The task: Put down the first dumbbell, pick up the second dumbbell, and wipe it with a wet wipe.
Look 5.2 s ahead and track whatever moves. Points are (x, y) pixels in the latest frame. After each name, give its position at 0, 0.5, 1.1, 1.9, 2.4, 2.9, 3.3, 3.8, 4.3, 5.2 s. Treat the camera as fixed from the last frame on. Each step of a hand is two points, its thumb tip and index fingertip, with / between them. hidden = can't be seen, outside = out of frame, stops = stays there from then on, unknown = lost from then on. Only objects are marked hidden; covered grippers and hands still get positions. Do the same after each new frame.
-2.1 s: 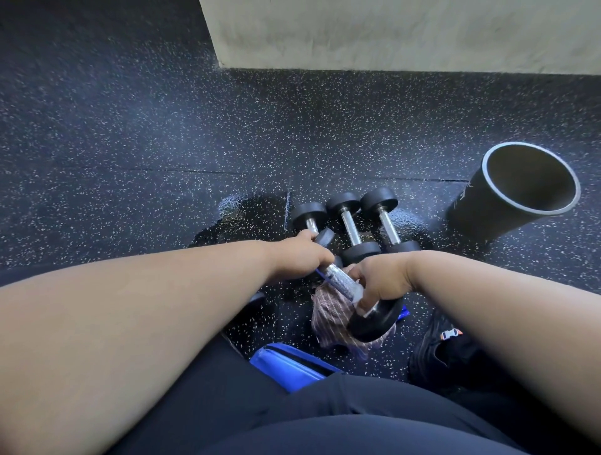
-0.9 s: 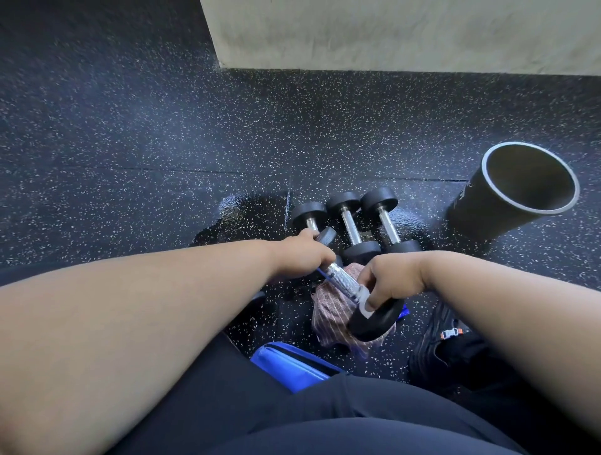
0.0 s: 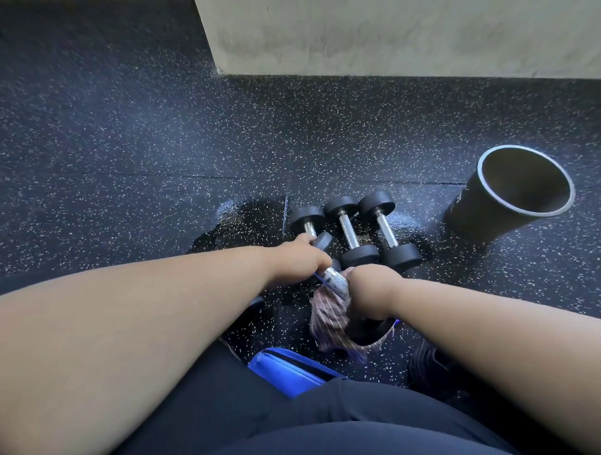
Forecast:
white wet wipe: (346, 294) (357, 302) (356, 302) (355, 303) (342, 294) (342, 289) (357, 302) (357, 307) (342, 298) (343, 309)
left hand: (327, 269)/(318, 244) (328, 269)/(318, 241) (324, 269)/(317, 246) (330, 271)/(318, 243) (318, 273)/(315, 254) (322, 274)/(317, 257) (321, 274)/(316, 262) (322, 260)/(320, 265) (313, 257)/(315, 260) (309, 260)/(307, 267)
right hand: (349, 309)/(359, 299) (362, 323)/(341, 294) (366, 307)/(337, 274) (362, 309)/(339, 279) (342, 328)/(346, 307) (350, 320)/(341, 295) (361, 314)/(342, 283) (361, 307)/(347, 286) (346, 300)/(351, 299) (337, 323)/(351, 308)

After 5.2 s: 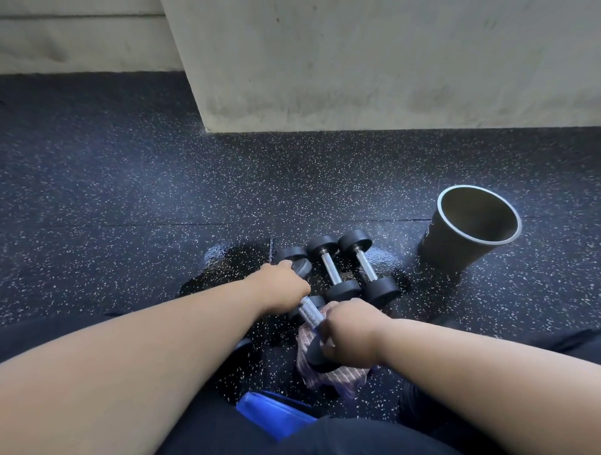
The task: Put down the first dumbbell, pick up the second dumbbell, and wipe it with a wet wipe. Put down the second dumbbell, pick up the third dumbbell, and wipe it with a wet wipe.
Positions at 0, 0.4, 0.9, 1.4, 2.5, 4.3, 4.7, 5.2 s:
black dumbbell with thin plates and labelled chrome handle: (311, 312) (310, 311) (310, 311) (311, 311) (306, 311) (304, 310) (301, 313) (289, 311)
white wet wipe: (325, 340) (317, 348) (327, 345) (332, 332) (314, 344) hidden hidden (329, 288)
left hand: (291, 295)/(289, 301) (293, 294)/(295, 296) (285, 299)/(291, 301) (304, 284)/(292, 269) (295, 288)/(288, 276) (290, 286)/(282, 274) (283, 293)/(281, 282) (260, 289)/(268, 291)
right hand: (319, 353)/(333, 339) (319, 367)/(336, 350) (325, 331)/(337, 332) (339, 327)/(337, 338) (312, 349)/(335, 344) (326, 337)/(329, 336) unknown

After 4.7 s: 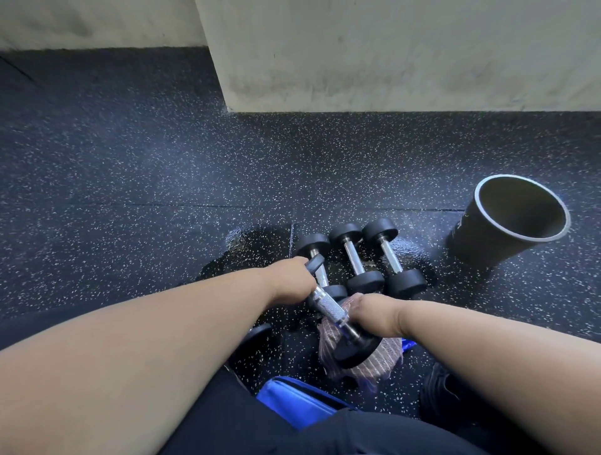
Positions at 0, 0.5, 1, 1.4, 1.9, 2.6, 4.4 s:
black dumbbell with thin plates and labelled chrome handle: (328, 305) (316, 304) (267, 284) (276, 284) (279, 293) (281, 298) (281, 298)
black dumbbell with thick round heads and chrome handle: (320, 271) (320, 271) (320, 271) (320, 271) (320, 271) (323, 246) (411, 261)
white wet wipe: hidden (357, 280) (353, 267) (351, 259) (344, 258) hidden (363, 240)
left hand: (309, 283)/(306, 272) (286, 278)/(294, 280) (240, 254)/(245, 253) (255, 259)/(267, 251) (263, 269)/(277, 262) (311, 252)/(310, 230) (336, 233)/(325, 222)

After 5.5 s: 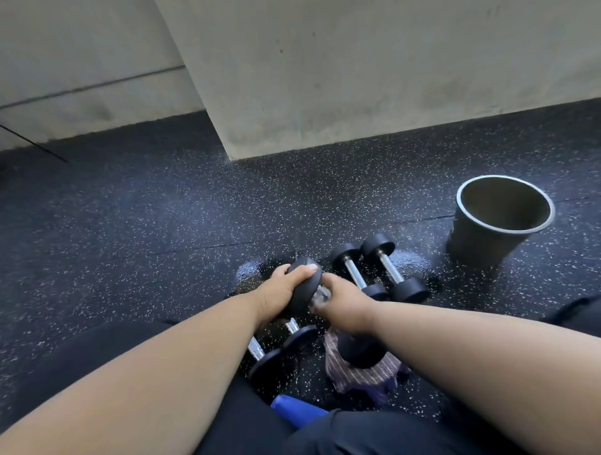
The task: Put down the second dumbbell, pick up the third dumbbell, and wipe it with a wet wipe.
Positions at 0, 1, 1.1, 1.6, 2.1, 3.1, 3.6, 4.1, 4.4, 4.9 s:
black dumbbell with thick round heads and chrome handle: (331, 311) (322, 311) (322, 312) (312, 303) (319, 305) (314, 304) (314, 301) (314, 302) (314, 297) (320, 301)
white wet wipe: (322, 295) (306, 298) (306, 299) (297, 299) (303, 295) (301, 291) (299, 291) (297, 296) stops
left hand: (315, 264)/(306, 273) (300, 262)/(299, 285) (299, 263)/(298, 286) (292, 267)/(293, 298) (295, 265)/(299, 294) stops
right hand: (309, 305)/(307, 288) (306, 292)/(310, 304) (305, 296)/(310, 303) (294, 299)/(302, 301) (297, 305)/(300, 306) (297, 297)/(302, 297) (291, 295)/(302, 300) (296, 296)/(300, 291) (293, 300)/(303, 297) (296, 296)/(301, 300)

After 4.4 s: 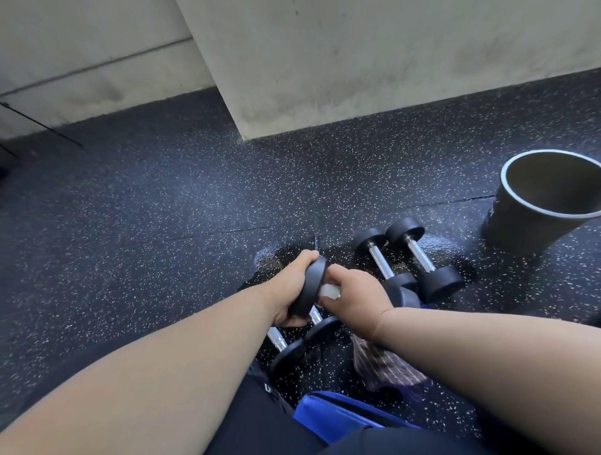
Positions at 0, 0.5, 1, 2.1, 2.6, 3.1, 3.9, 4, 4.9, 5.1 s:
right hand: (320, 296)/(332, 293) (324, 292)/(329, 296) (317, 296)/(323, 282) (320, 300)/(332, 303) (322, 288)/(331, 283) (322, 295)/(344, 269) (342, 310)/(335, 312) (341, 309)/(335, 310) (337, 291)/(341, 288) (325, 293)/(337, 287)

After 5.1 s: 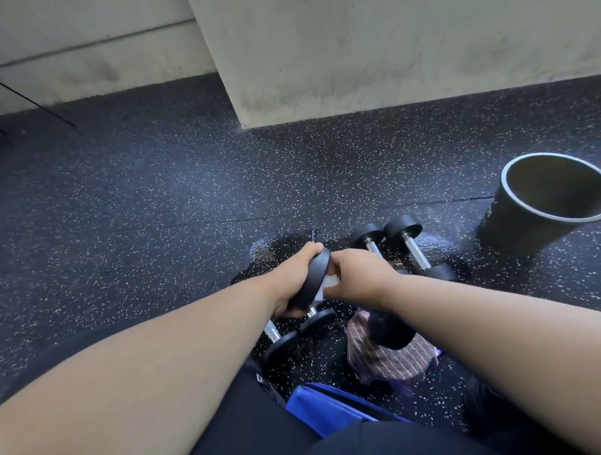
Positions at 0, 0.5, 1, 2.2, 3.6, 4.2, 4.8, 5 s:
white wet wipe: (327, 285) (324, 287) (331, 285) (333, 282) (333, 286) (328, 284) (341, 287) (340, 287)
right hand: (323, 286)/(336, 280) (326, 284)/(329, 274) (331, 300)/(334, 296) (326, 286)/(342, 294) (327, 295)/(333, 290) (325, 284)/(331, 275) (333, 308)/(340, 279) (336, 297)/(332, 274)

